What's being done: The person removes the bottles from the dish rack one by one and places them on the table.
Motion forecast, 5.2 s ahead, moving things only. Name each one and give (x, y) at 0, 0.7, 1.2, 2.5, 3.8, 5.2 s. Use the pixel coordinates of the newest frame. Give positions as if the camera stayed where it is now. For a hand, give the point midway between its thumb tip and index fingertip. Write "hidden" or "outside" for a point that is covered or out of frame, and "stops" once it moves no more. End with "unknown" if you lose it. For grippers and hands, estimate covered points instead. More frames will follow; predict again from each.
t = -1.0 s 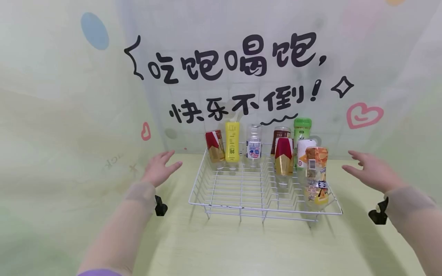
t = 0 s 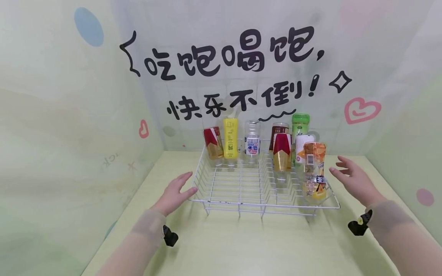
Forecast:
orange-labeled plastic bottle: (316, 171) (316, 171) (316, 171) (314, 170) (315, 163) (274, 157)
right hand: (328, 162) (322, 167) (317, 165) (310, 165) (310, 158) (269, 162)

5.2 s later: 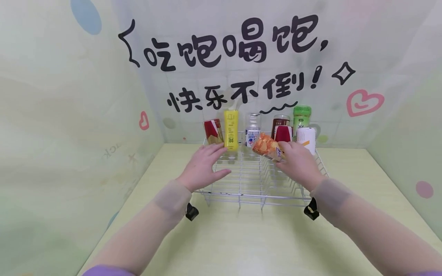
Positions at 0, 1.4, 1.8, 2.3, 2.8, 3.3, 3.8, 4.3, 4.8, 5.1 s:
orange-labeled plastic bottle: (275, 150) (249, 158) (248, 158) (246, 158) (240, 154) (220, 133) (189, 137) (178, 154) (180, 161) (179, 162)
left hand: (223, 159) (237, 158) (236, 159) (236, 158) (226, 155) (206, 146) (184, 149) (178, 162) (178, 169) (177, 171)
right hand: (270, 154) (246, 159) (244, 160) (242, 161) (241, 159) (258, 151) (270, 149) (278, 150) (281, 148) (285, 148)

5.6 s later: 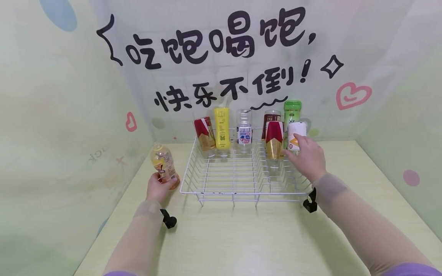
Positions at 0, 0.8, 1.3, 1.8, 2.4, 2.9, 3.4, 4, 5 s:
left hand: (164, 175) (162, 175) (158, 176) (153, 175) (180, 181) (184, 184) stops
right hand: (282, 143) (291, 139) (294, 139) (295, 141) (292, 143) (291, 143) (289, 143) (289, 142) (297, 134)

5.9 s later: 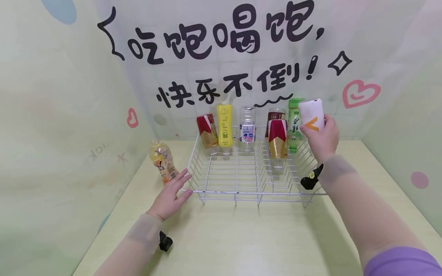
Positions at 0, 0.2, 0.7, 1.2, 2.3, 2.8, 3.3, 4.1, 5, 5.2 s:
clear bottle with white label: (313, 123) (307, 123) (289, 128) (268, 136) (246, 149) (245, 148) (243, 148) (223, 142) (174, 152) (162, 163)
left hand: (186, 182) (185, 183) (189, 174) (217, 152) (235, 148) (230, 149) (230, 149) (213, 146) (169, 159) (158, 170)
right hand: (305, 120) (299, 121) (284, 129) (264, 137) (241, 148) (244, 147) (241, 149) (254, 141) (263, 139) (264, 139)

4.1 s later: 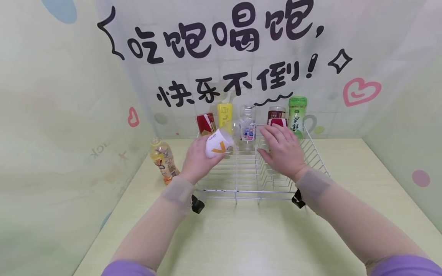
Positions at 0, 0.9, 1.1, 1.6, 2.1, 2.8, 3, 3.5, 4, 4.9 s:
clear bottle with white label: (222, 141) (174, 151) (162, 162) (151, 179) (154, 182) (154, 184) (153, 181) stops
red and gold labeled bottle: (278, 123) (278, 123) (278, 123) (278, 123) (278, 123) (278, 123) (278, 123) (278, 123) (278, 123) (276, 140)
left hand: (212, 145) (169, 158) (158, 168) (150, 183) (152, 187) (150, 188) (143, 188) (167, 186) (181, 178) (185, 179)
right hand: (253, 140) (263, 138) (263, 137) (265, 136) (267, 136) (280, 132) (282, 132) (281, 135) (280, 137) (272, 137)

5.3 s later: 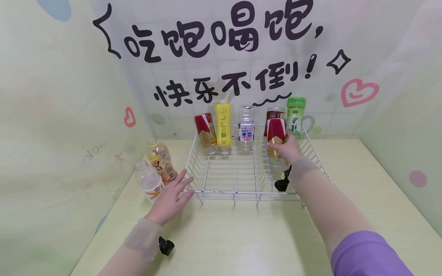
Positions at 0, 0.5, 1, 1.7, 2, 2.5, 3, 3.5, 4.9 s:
red and gold labeled bottle: (276, 140) (279, 136) (277, 131) (274, 131) (270, 133) (263, 139) (254, 147) (243, 152) (240, 151)
right hand: (271, 138) (274, 134) (271, 127) (267, 131) (265, 133) (258, 139) (248, 146) (239, 149) (235, 149)

